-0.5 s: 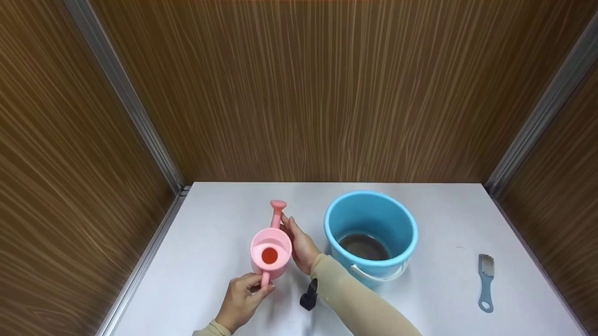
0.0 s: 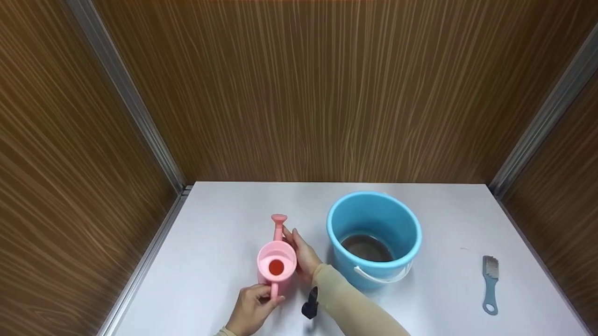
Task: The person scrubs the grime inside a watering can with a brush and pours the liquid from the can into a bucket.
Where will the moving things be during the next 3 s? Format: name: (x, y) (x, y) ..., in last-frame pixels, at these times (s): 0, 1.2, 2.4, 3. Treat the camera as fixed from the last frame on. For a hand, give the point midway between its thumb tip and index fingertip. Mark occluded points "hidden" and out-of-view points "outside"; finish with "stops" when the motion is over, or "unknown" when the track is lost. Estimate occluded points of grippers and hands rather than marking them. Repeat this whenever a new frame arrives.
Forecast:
pink watering can: (277, 261) (265, 267) stops
left hand: (286, 296) (261, 280) (250, 272) (241, 264)
right hand: (292, 226) (292, 235) (296, 263) (339, 300)

